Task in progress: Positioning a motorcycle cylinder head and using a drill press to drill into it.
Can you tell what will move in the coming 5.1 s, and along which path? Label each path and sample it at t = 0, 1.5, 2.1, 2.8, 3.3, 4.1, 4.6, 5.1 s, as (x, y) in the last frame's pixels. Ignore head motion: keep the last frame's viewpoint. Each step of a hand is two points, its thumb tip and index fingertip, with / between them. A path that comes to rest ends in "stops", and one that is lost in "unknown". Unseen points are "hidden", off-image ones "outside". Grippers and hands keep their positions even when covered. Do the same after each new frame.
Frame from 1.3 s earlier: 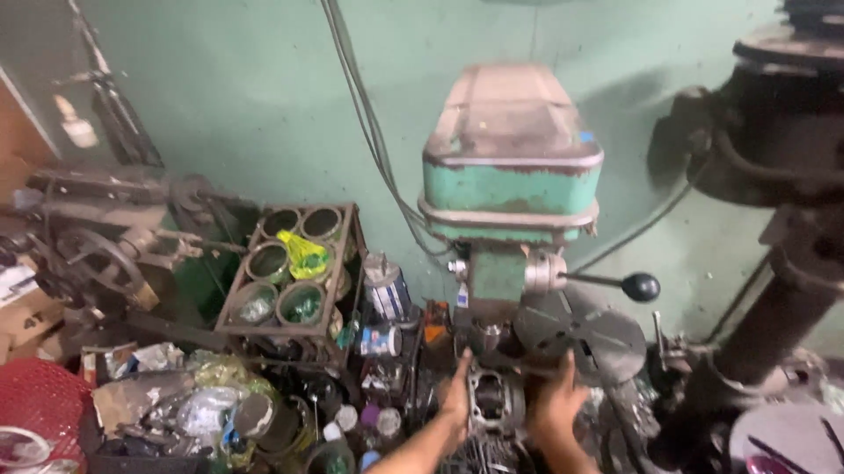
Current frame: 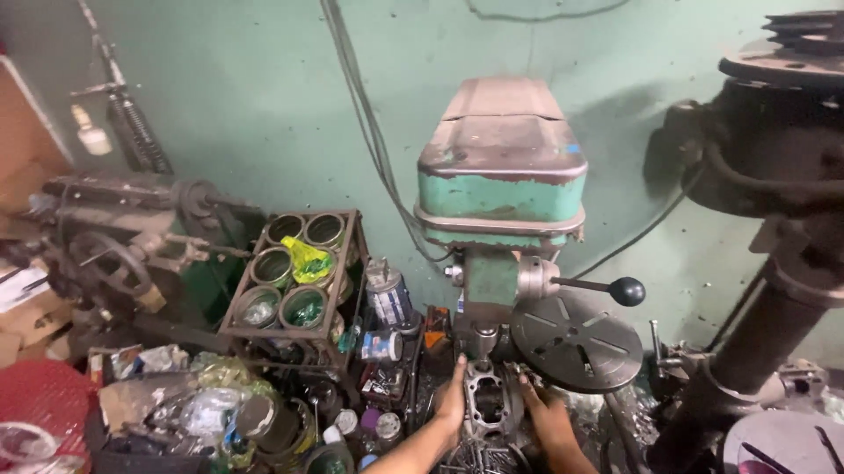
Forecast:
left hand: (462, 357)/(477, 384) (475, 352)/(461, 361) (476, 351)/(467, 358) (473, 352)/(470, 365) (468, 352)/(464, 363) stops
right hand: (522, 377)/(524, 384) (501, 383)/(513, 390) (502, 381)/(511, 388) (511, 378)/(512, 386) stops

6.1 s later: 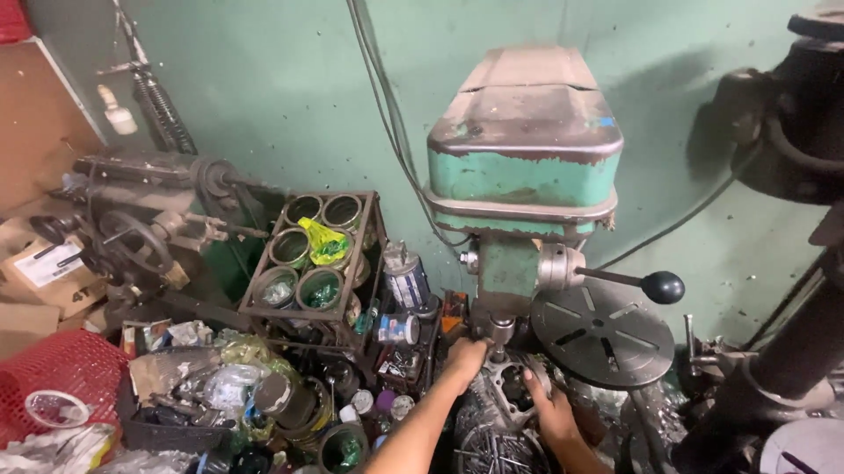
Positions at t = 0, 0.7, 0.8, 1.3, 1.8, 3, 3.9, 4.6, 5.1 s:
right hand: (526, 369)/(533, 381) (526, 368)/(537, 380) (526, 367)/(538, 380) (529, 363)/(543, 378) (529, 363)/(538, 375) (529, 366)/(531, 376) (527, 367)/(535, 377) (529, 365)/(541, 378) (531, 360)/(559, 382)

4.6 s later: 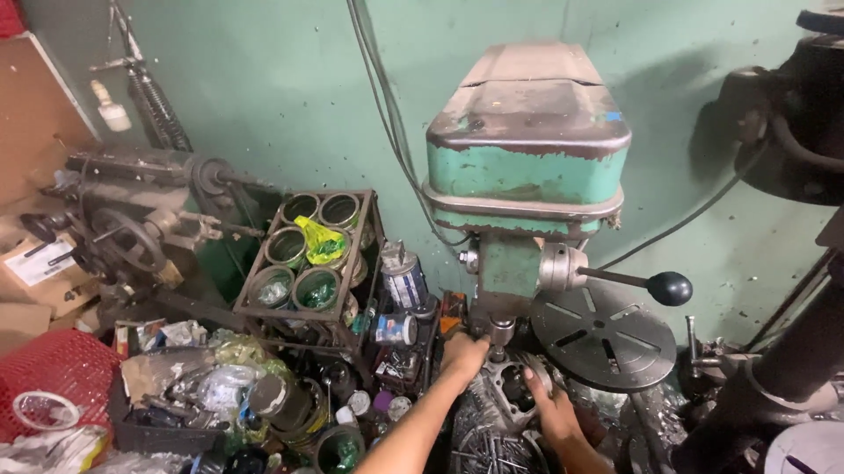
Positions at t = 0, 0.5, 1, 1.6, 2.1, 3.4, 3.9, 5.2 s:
right hand: (528, 367)/(541, 380) (530, 362)/(559, 384) (529, 368)/(538, 380) (529, 370)/(537, 379) (530, 366)/(548, 375) (535, 363)/(544, 394) (537, 358)/(539, 376) (534, 360)/(548, 389)

